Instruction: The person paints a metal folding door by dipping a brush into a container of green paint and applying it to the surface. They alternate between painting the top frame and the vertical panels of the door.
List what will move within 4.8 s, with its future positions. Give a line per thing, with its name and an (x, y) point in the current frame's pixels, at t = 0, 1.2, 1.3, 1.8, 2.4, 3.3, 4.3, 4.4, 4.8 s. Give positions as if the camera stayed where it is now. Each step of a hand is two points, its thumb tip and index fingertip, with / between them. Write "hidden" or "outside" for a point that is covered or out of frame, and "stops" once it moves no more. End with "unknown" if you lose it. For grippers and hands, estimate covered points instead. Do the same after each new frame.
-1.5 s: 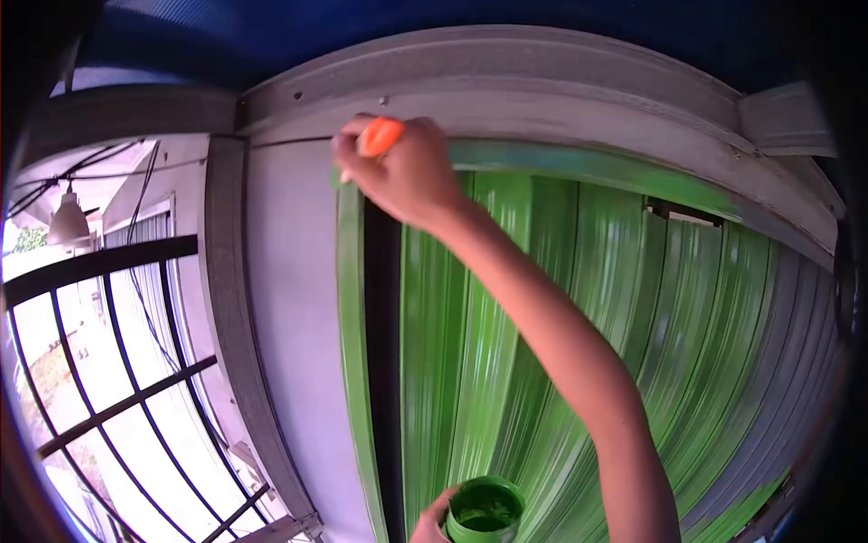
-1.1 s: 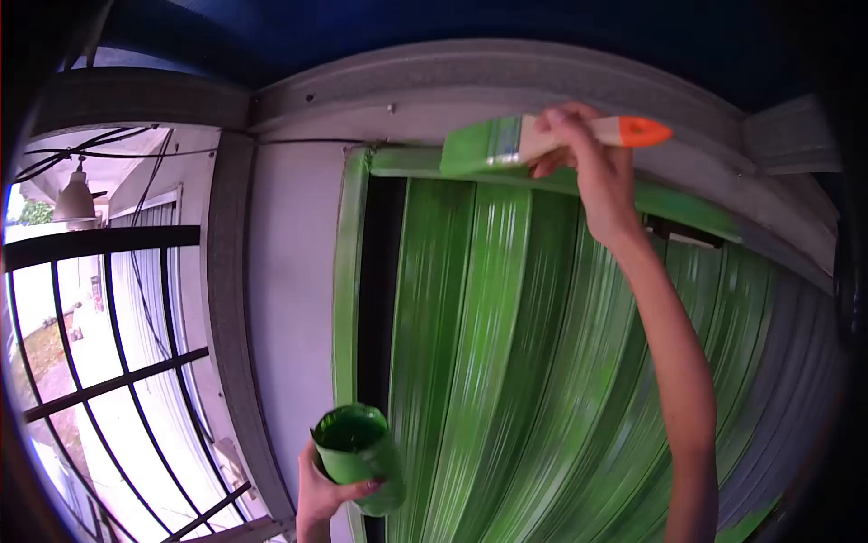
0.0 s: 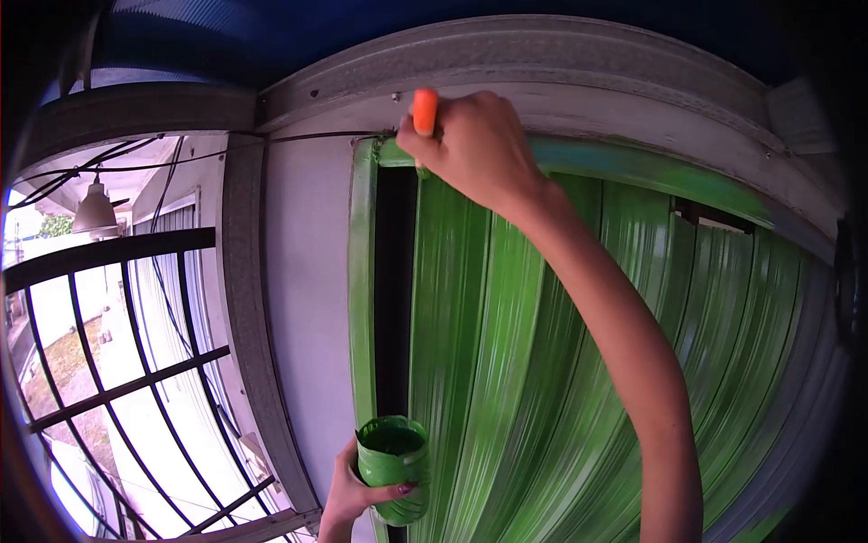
paintbrush with orange-tipped wooden handle: (425, 129) (347, 155) (341, 139) (762, 194) (693, 167) (820, 238) (767, 410) (700, 474) (619, 516)
green paint container: (393, 468) (428, 492) (430, 492) (462, 497) (482, 493) (495, 490) (543, 516) (557, 516) (559, 531)
left hand: (411, 488)/(391, 438) (438, 515)/(424, 468) (441, 519)/(428, 471) (467, 529)/(458, 475) (480, 530)/(464, 472) (483, 531)/(474, 482) outside/(546, 489) outside/(558, 491) outside/(558, 504)
right hand: (398, 133)/(424, 145) (378, 157)/(398, 156) (351, 141)/(379, 147) (752, 171)/(745, 171) (676, 155)/(680, 167) (824, 224)/(816, 231) (788, 387)/(776, 394) (713, 458)/(702, 466) (592, 520)/(591, 520)

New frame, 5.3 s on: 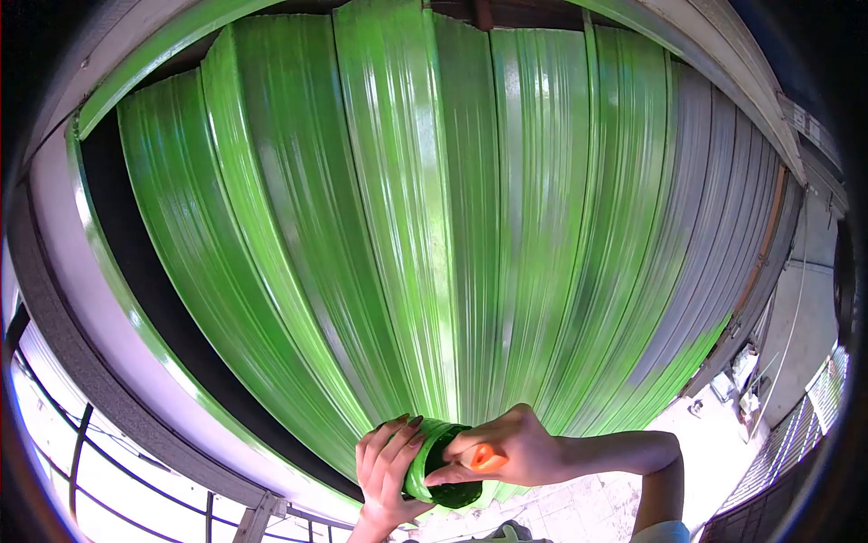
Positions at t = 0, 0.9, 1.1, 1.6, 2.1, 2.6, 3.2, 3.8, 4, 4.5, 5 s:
paintbrush with orange-tipped wooden handle: (475, 457) (502, 468) (492, 461) (738, 35) (693, 26) (747, 66) outside outside (714, 38) outside (756, 83)
green paint container: (437, 464) (434, 450) (427, 447) (432, 444) (421, 440) (413, 438) (408, 443) stops
left hand: (447, 472)/(417, 438) (458, 474)/(405, 419) (455, 473)/(403, 418) (457, 479)/(412, 423) (448, 484)/(402, 424) (437, 482)/(390, 426) (437, 488)/(387, 430) (440, 492)/(387, 430) stops
right hand: (442, 484)/(466, 463) (495, 488)/(468, 467) (508, 511)/(483, 474) unknown

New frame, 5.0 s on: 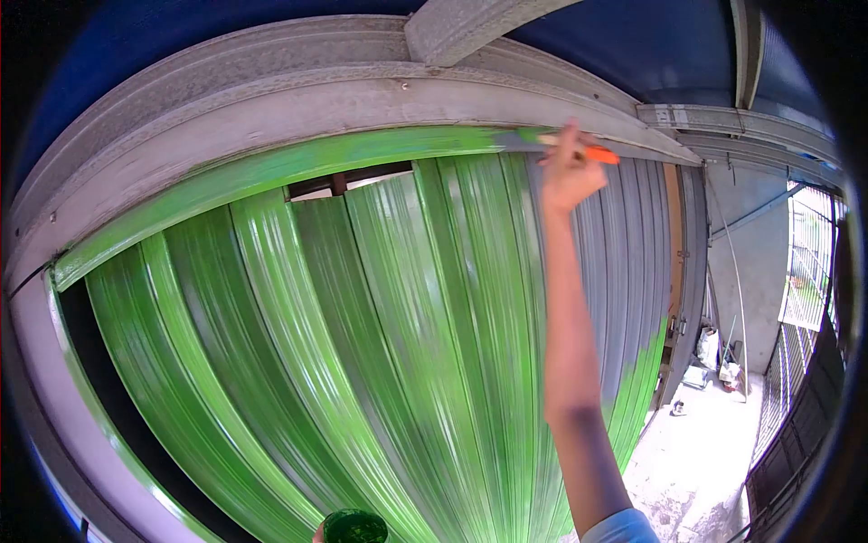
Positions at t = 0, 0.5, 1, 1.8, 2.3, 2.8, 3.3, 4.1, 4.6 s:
paintbrush with orange-tipped wooden handle: (564, 144) (552, 140) (490, 157) (497, 184) (480, 195) (517, 152) (201, 233) (584, 143) (564, 139)
green paint container: (354, 527) (364, 523) (363, 522) (359, 522) (358, 526) (344, 535) (344, 536) (346, 531) (370, 514)
left hand: outside/(334, 524) outside/(344, 523) outside/(342, 520) outside/(340, 524) outside/(339, 524) outside/(328, 529) outside/(325, 531) outside/(329, 532) outside/(354, 515)
right hand: (566, 120)/(555, 133) (568, 121)/(553, 132) (494, 134)/(478, 146) (491, 181)/(489, 180) (473, 186)/(466, 192) (520, 136)/(512, 136) (171, 211)/(201, 220) (575, 125)/(573, 133) (574, 118)/(560, 125)

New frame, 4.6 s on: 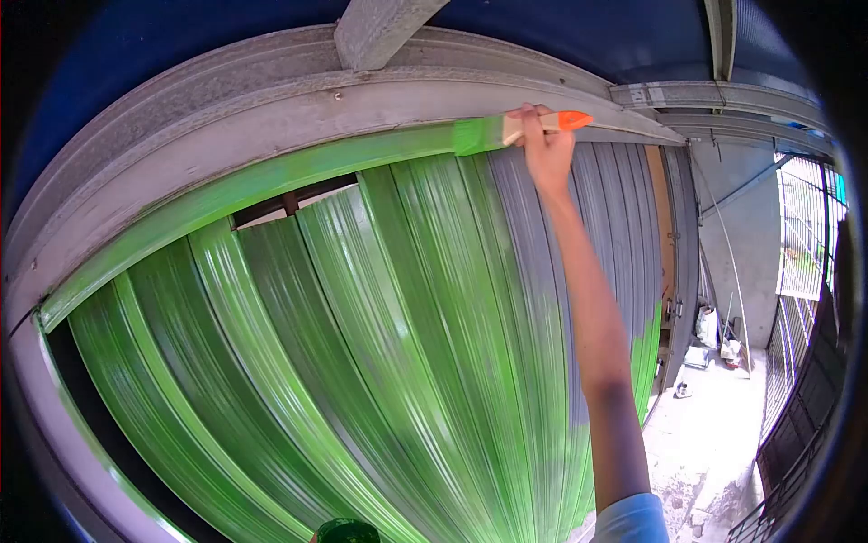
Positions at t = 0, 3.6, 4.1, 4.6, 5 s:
paintbrush with orange-tipped wooden handle: (518, 129) hidden hidden (554, 160) (492, 166)

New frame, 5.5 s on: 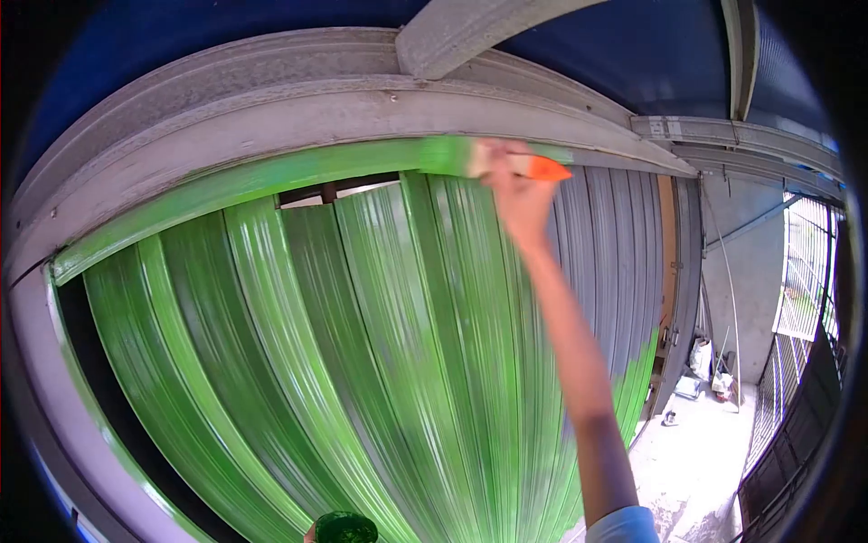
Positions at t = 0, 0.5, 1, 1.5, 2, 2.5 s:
paintbrush with orange-tipped wooden handle: (488, 159) (412, 163) (64, 237) (26, 288) (36, 283) (110, 225)
green paint container: (345, 529) outside outside outside outside outside
left hand: outside/(330, 528) outside/(312, 538) outside outside outside outside
right hand: (490, 150)/(483, 149) (392, 163)/(389, 158) (45, 232)/(61, 249) unknown

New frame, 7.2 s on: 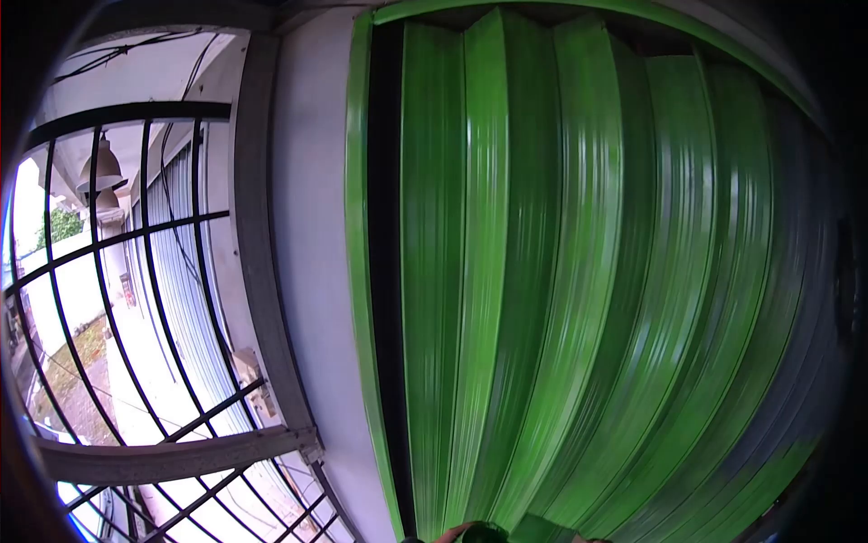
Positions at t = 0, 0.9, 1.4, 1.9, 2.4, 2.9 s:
paintbrush with orange-tipped wooden handle: (559, 535) outside outside outside outside (395, 528)
green paint container: (481, 533) (464, 537) (474, 539) (471, 541) (437, 532) (377, 518)
left hand: outside/(474, 522) outside/(457, 508) outside/(474, 518) outside/(470, 519) outside/(424, 502) (396, 539)/(358, 498)
right hand: (593, 540)/(596, 537) outside outside outside outside/(472, 534) (393, 542)/(380, 524)

